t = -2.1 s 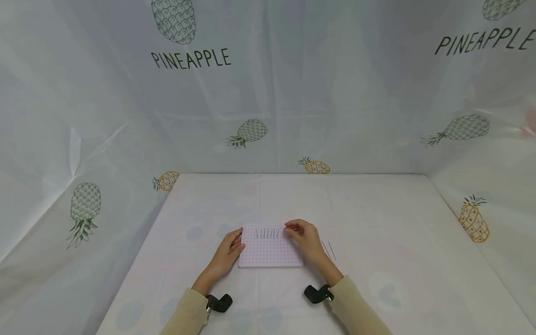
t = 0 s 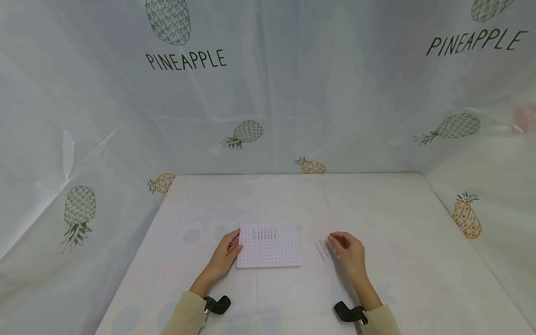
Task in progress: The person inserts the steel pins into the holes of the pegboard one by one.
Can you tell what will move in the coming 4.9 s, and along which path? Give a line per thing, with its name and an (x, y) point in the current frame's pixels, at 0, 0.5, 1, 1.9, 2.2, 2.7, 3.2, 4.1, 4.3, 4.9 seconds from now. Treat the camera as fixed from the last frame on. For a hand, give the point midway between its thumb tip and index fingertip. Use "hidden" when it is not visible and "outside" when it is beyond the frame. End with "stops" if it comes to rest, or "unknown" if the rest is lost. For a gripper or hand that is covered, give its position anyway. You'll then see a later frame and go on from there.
right hand: (333, 240) (335, 245) (337, 248) (334, 251) (334, 252) (335, 255) (334, 255) (337, 251) stops

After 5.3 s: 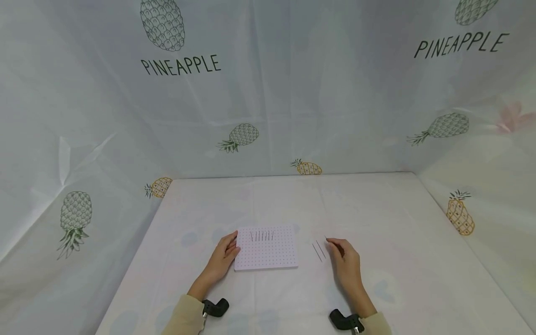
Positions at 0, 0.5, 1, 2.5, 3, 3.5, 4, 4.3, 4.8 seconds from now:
thin steel pin: (326, 242) (324, 241) (313, 238) (276, 235) stops
right hand: (332, 246) (330, 244) (318, 238) (279, 235) (278, 236) (276, 238) (278, 238) (282, 236) (294, 232)

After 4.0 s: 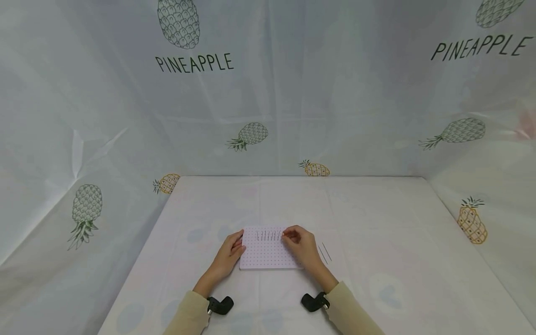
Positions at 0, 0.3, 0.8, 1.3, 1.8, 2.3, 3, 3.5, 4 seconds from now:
right hand: (284, 239) (289, 236) (301, 233) (313, 234) (322, 237) (330, 244) (332, 251) stops

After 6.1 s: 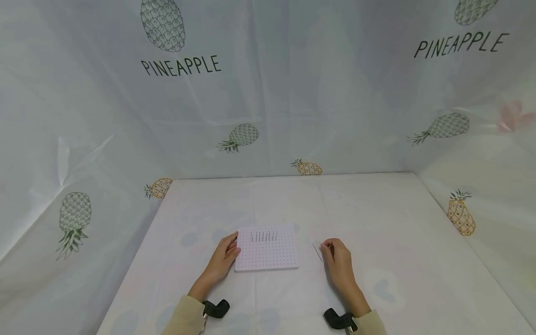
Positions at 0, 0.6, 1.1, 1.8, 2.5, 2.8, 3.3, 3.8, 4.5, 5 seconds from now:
thin steel pin: (321, 246) (316, 240) (314, 238) (301, 234) (286, 234) (283, 235) (280, 234) stops
right hand: (327, 249) (322, 246) (318, 240) (305, 235) (290, 233) (287, 233) (282, 236) stops

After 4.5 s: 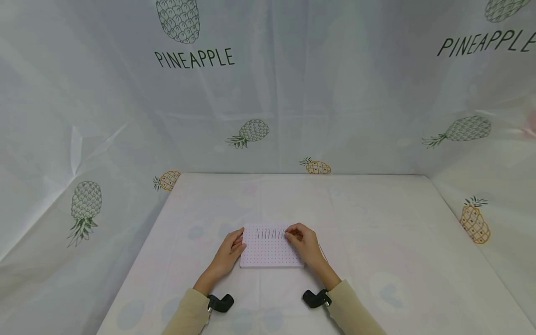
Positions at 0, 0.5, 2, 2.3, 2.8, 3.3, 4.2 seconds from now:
right hand: (287, 236) (287, 237) (308, 238) (315, 239) (325, 243) (329, 250) (327, 256)

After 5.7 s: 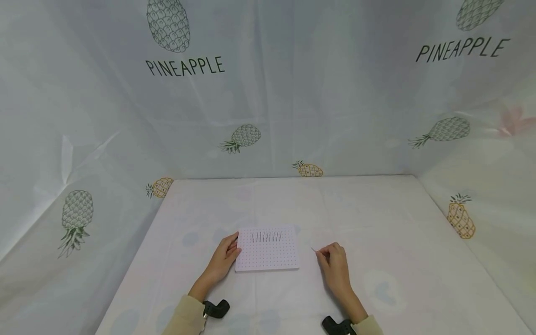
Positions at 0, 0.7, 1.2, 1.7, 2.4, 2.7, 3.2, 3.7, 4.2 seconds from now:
thin steel pin: (315, 250) (317, 251) (318, 247) (314, 243) (310, 238) (303, 236) (291, 236) (284, 236) (284, 236)
right hand: (322, 258) (323, 254) (323, 253) (319, 248) (313, 240) (307, 237) (295, 236) (286, 237) (286, 237)

